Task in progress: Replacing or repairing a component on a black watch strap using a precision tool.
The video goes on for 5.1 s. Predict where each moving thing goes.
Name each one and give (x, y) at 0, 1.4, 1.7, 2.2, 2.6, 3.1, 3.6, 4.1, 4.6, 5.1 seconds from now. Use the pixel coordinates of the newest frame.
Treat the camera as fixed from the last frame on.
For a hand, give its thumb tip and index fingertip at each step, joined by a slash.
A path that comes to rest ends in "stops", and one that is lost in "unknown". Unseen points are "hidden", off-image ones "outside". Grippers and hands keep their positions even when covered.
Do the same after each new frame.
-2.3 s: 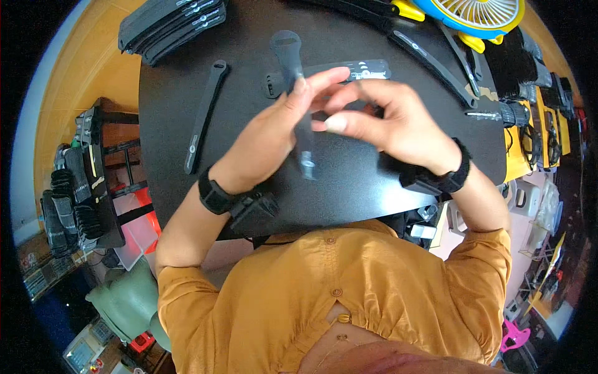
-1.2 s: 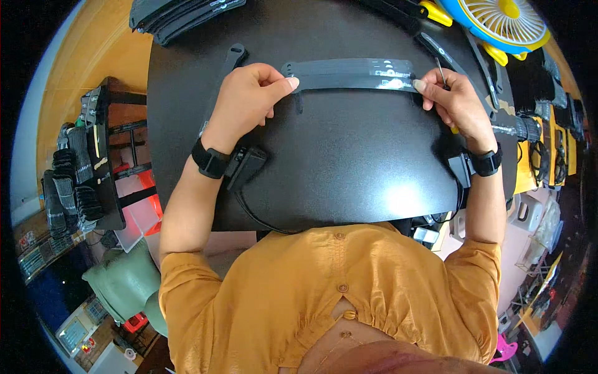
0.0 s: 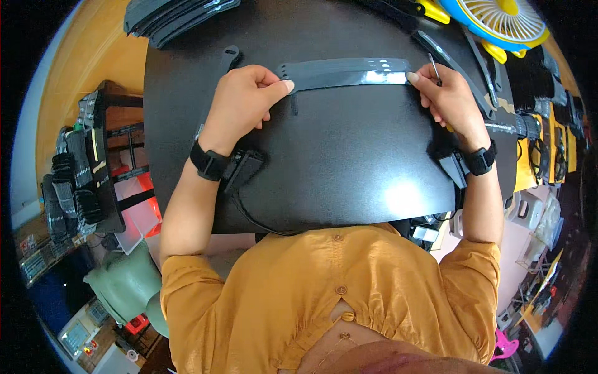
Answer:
yellow-handled precision screwdriver: (440, 89) (418, 93) (329, 110) (363, 81) (394, 23) (326, 53) (269, 142) (289, 134) (290, 139) (299, 82)
small stack of black straps: (227, 62) (217, 86) (236, 87) (336, 67) (261, 37) (245, 32) (207, 26) (233, 32) (256, 36) (252, 33)
left hand: (291, 84)/(278, 91) (225, 102)/(205, 96) (240, 105)/(227, 97) (317, 106)/(333, 115) (261, 66)/(290, 70) (246, 56)/(273, 57) (212, 55)/(244, 41) (246, 63)/(268, 51) (266, 70)/(286, 62) (258, 62)/(288, 56)
right hand: (412, 76)/(415, 85) (393, 59)/(381, 71) (285, 103)/(294, 109) (351, 29)/(329, 35) (379, 44)/(387, 48) (325, 66)/(341, 59) (283, 157)/(293, 149) (287, 153)/(296, 147) (287, 155)/(291, 149) (309, 94)/(306, 107)

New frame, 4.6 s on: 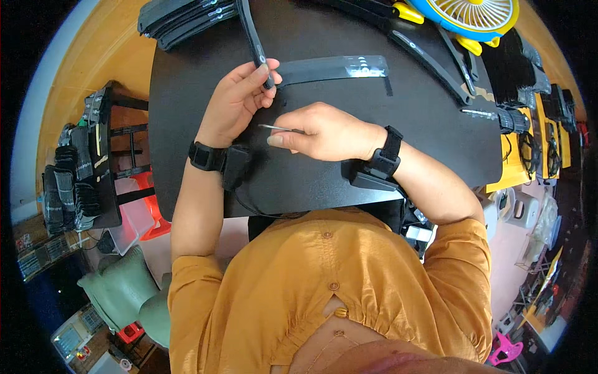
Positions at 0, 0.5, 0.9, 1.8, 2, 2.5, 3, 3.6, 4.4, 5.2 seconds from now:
yellow-handled precision screwdriver: (280, 129) (289, 78) (287, 81) (288, 80) (290, 77) (291, 76) (288, 74) (322, 77) (333, 63) (455, 49)
small stack of black straps: (253, 39) (253, 36) (260, 37) (253, 44) (251, 50) (244, 60) (250, 45) (269, 51) (295, 53) (244, 72)
black watch strap: hidden hidden hidden hidden hidden hidden hidden hidden (273, 99) (412, 18)
left hand: (261, 68)/(278, 63) (254, 61)/(280, 57) (261, 62)/(287, 60) (260, 62)/(281, 64) (262, 62)/(280, 63) (275, 60)/(280, 85) (274, 67)/(281, 89) (278, 80)/(287, 106) (296, 92)/(306, 79) (227, 104)/(235, 116)
right hand: (277, 142)/(282, 139) (297, 87)/(295, 100) (296, 91)/(292, 90) (302, 88)/(296, 81) (303, 86)/(287, 64) (307, 84)/(287, 67) (300, 80)/(280, 62) (288, 89)/(280, 66) (302, 68)/(300, 69) (473, 16)/(469, 20)

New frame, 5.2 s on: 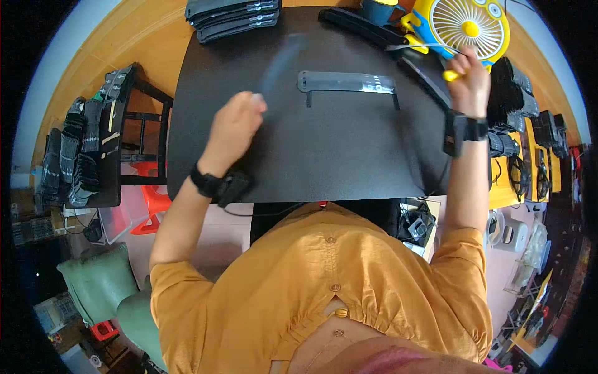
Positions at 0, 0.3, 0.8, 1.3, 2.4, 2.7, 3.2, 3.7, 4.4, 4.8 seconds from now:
yellow-handled precision screwdriver: (451, 74) (441, 100) (403, 114) (417, 90) (415, 90) (412, 89) (425, 98) (315, 98) (343, 92) (298, 90)
small stack of black straps: (271, 77) (239, 93) (265, 68) (265, 68) (265, 68) (265, 68) (239, 94) (307, 68) (299, 56) (271, 52)
black watch strap: (419, 46) (415, 89) (348, 117) (349, 86) stops
left hand: (255, 99)/(259, 113) (232, 99)/(223, 83) (342, 139)/(331, 145) (306, 93)/(303, 102) (302, 92)/(291, 99) (301, 91)/(290, 99) (235, 101)/(222, 93) (285, 106)/(271, 100) (282, 83)/(303, 90) (273, 69)/(289, 71)
right hand: (468, 46)/(465, 49) (458, 58)/(443, 63) (390, 99)/(373, 105) (396, 92)/(396, 97) (393, 95)/(397, 100) (393, 96)/(398, 99) (405, 86)/(402, 87) (290, 93)/(296, 102) (330, 60)/(320, 75) (307, 96)/(309, 99)

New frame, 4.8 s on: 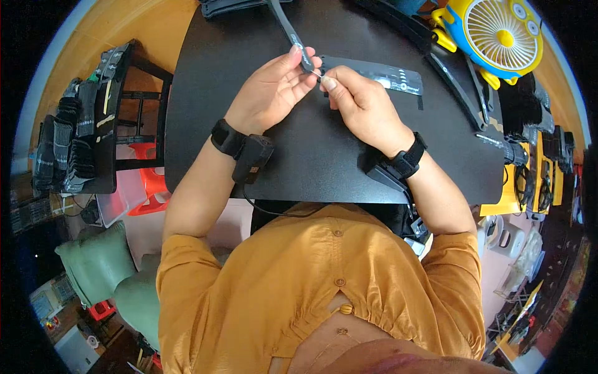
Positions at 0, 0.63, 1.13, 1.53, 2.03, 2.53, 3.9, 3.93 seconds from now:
yellow-handled precision screwdriver: (318, 76) (320, 74) (321, 75) (322, 76) (323, 77) (348, 43) (509, 129) (507, 136)
small stack of black straps: (289, 31) (290, 34) (284, 44) (280, 49) (296, 37) (320, 34) (258, 74) (258, 72)
black watch strap: hidden hidden hidden hidden hidden (334, 47) (514, 138) (499, 139)
left hand: (290, 49)/(308, 53) (291, 48)/(307, 54) (297, 51)/(311, 61) (319, 60)/(308, 82) (313, 67)/(310, 83) (323, 77)/(316, 99) (239, 91)/(231, 104) (240, 91)/(229, 102)
right hand: (327, 84)/(328, 87) (331, 84)/(332, 82) (331, 85)/(315, 58) (336, 76)/(320, 57) (337, 78)/(319, 60) (348, 57)/(339, 43) (548, 102)/(539, 92) (546, 105)/(536, 90)

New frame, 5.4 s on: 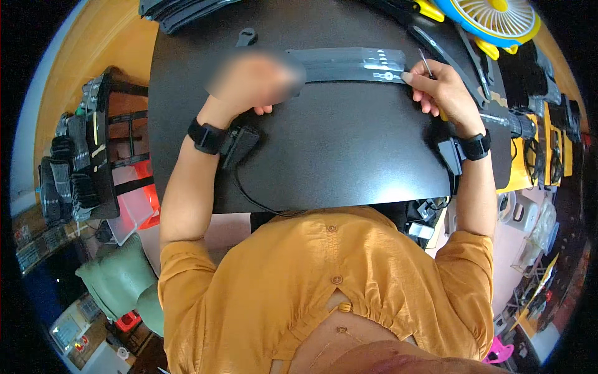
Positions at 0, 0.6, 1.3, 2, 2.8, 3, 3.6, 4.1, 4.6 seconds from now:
yellow-handled precision screwdriver: (432, 79) (428, 76) (404, 90) (354, 72) (300, 63) (299, 65) (296, 66) (295, 65) hidden
small stack of black straps: (245, 40) (245, 40) (220, 79) (330, 54) (250, 43) (255, 46) (256, 45) (254, 43) (246, 49)
left hand: (293, 74)/(282, 86) (291, 75)/(280, 84) (221, 95)/(202, 95) (309, 85)/(330, 89) (261, 46)/(283, 50) (265, 47)/(284, 51) (263, 48)/(285, 50) (263, 47)/(284, 50) (273, 50)/(290, 53)
right hand: (408, 75)/(413, 85) (403, 73)/(410, 83) (372, 66)/(364, 74) (331, 32)/(317, 43) (311, 74)/(309, 70) (312, 75)/(307, 67) (312, 77)/(304, 66) (312, 76)/(305, 66) (313, 72)/(296, 54)

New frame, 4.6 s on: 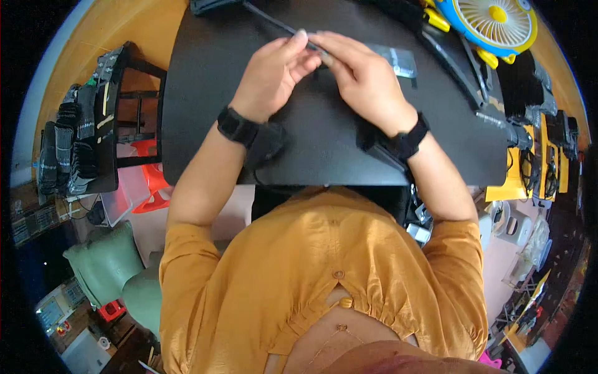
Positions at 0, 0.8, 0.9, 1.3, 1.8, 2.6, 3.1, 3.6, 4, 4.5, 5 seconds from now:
yellow-handled precision screwdriver: hidden hidden hidden hidden hidden hidden hidden hidden (333, 38) (320, 43) (403, 39)
small stack of black straps: (278, 24) (290, 22) (292, 22) (286, 18) (261, 33) hidden hidden (254, 33) (251, 45) (269, 46) (300, 81)
black watch strap: hidden hidden hidden hidden hidden hidden hidden (289, 30) (293, 49) (289, 67) (371, 17)
left hand: (296, 35)/(310, 39) (308, 28)/(302, 48) (313, 39)/(306, 51) (306, 37)/(305, 53) (301, 36)/(298, 54) (322, 23)/(298, 37) (307, 21)/(300, 38) (285, 42)/(287, 62) (298, 57)/(301, 68) (288, 67)/(296, 71) (274, 117)/(282, 122)
right hand: (332, 55)/(318, 38) (319, 42)/(309, 29) (324, 49)/(316, 30) (321, 47)/(310, 32) (313, 48)/(305, 32) (320, 35)/(311, 23) (314, 33)/(301, 16) (307, 44)/(292, 29) (305, 52)/(292, 40) (297, 58)/(293, 59) outside

